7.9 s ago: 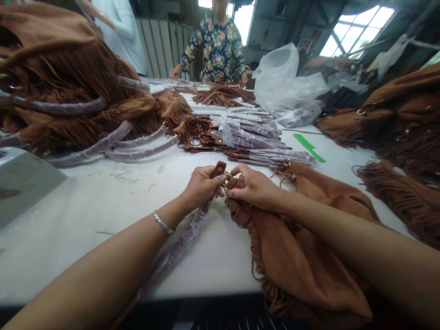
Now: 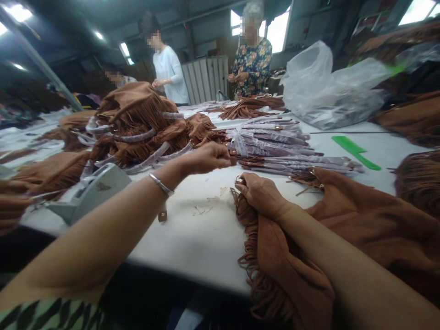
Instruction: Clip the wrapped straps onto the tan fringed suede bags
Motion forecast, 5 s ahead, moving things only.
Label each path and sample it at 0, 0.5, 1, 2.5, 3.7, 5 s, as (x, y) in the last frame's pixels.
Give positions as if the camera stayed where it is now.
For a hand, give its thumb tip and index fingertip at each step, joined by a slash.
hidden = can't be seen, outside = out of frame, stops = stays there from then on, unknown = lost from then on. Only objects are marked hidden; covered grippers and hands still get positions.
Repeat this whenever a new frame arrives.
tan fringed suede bag: (337, 247) (338, 240) (331, 240) (329, 243) (326, 252) (309, 239)
plastic-wrapped brown strap: (189, 176) (197, 179) (198, 182) (194, 185) (183, 200) (191, 174)
left hand: (232, 163)/(228, 165) (226, 177)/(228, 179) (229, 177)/(228, 183) (226, 186)/(224, 191) (231, 194)/(229, 198) (229, 185)/(227, 188)
right hand: (238, 186)/(242, 182) (236, 190)/(236, 184) (234, 192)/(234, 185) (232, 197)/(232, 189) (233, 195)/(237, 193) (235, 189)/(239, 196)

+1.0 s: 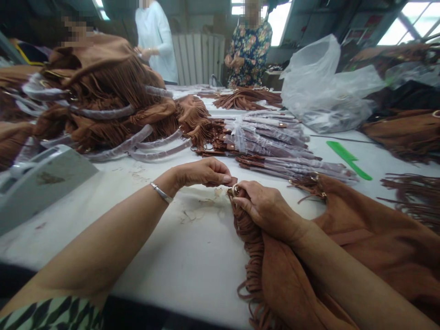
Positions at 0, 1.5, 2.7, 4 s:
tan fringed suede bag: (337, 257) (333, 259) (325, 265) (310, 252)
plastic-wrapped brown strap: (192, 183) (187, 188) (170, 207) (183, 172)
left hand: (234, 181)/(230, 187) (229, 193)/(225, 196) (232, 200)/(228, 204) (231, 189)/(228, 192)
right hand: (237, 199)/(237, 190) (233, 203)/(233, 194) (234, 201)/(238, 197) (238, 194)/(241, 202)

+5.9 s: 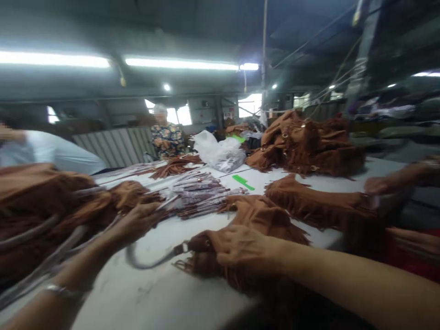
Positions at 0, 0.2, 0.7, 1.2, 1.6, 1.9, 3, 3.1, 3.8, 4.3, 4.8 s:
tan fringed suede bag: (254, 240) (251, 236) (247, 228) (247, 228) (247, 228) (247, 228) (230, 234) (227, 240) (234, 260) (235, 262) (238, 264)
plastic-wrapped brown strap: hidden (137, 248) (173, 229) (192, 232) (189, 233) (196, 236) (154, 270) (150, 283) (155, 305) stops
right hand: (230, 279)/(226, 276) (218, 253)/(218, 249) (203, 200)/(203, 204) (208, 213)/(209, 216) (208, 211)/(208, 210) (207, 219)/(207, 209) (199, 206)/(200, 209) (194, 214)/(195, 216) (194, 230)/(198, 224) (192, 235)/(194, 228) (194, 233)/(197, 229)

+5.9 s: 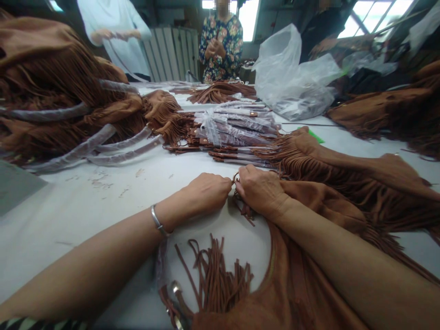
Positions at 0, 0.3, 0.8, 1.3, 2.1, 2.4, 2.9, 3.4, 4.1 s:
tan fringed suede bag: (299, 275) (299, 276) (298, 276) (299, 279) (289, 269) (293, 265) (300, 278) (296, 271) (298, 271)
plastic-wrapped brown strap: (162, 249) (162, 251) (164, 241) (165, 232) (170, 230) (171, 226) (169, 232) (169, 235) (168, 230)
left hand: (222, 190)/(222, 193) (230, 187)/(225, 192) (228, 185)/(219, 191) (227, 189)/(219, 192) (229, 188)/(224, 192) (227, 183)/(221, 185) (230, 188)/(225, 192) (233, 182)/(223, 187) (225, 183)/(221, 184)
right hand: (237, 180)/(242, 178) (238, 180)/(242, 178) (236, 187)/(240, 182) (236, 188)/(237, 185) (237, 197)/(239, 190) (244, 191)/(246, 189) (241, 195)/(243, 194) (234, 189)/(238, 185) (243, 188)/(247, 184)

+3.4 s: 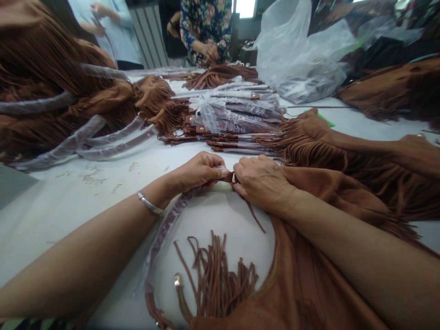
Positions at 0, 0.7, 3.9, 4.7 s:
tan fringed suede bag: (306, 270) (301, 265) (54, 63) (54, 63)
tan fringed suede bag: (378, 158) (378, 158) (287, 257) (248, 192)
left hand: (233, 173)/(222, 178) (224, 174)/(220, 176) (142, 158)/(149, 155) (196, 209)/(208, 191)
right hand: (234, 180)/(239, 175) (245, 179)/(249, 174) outside/(290, 308) (254, 138)/(254, 140)

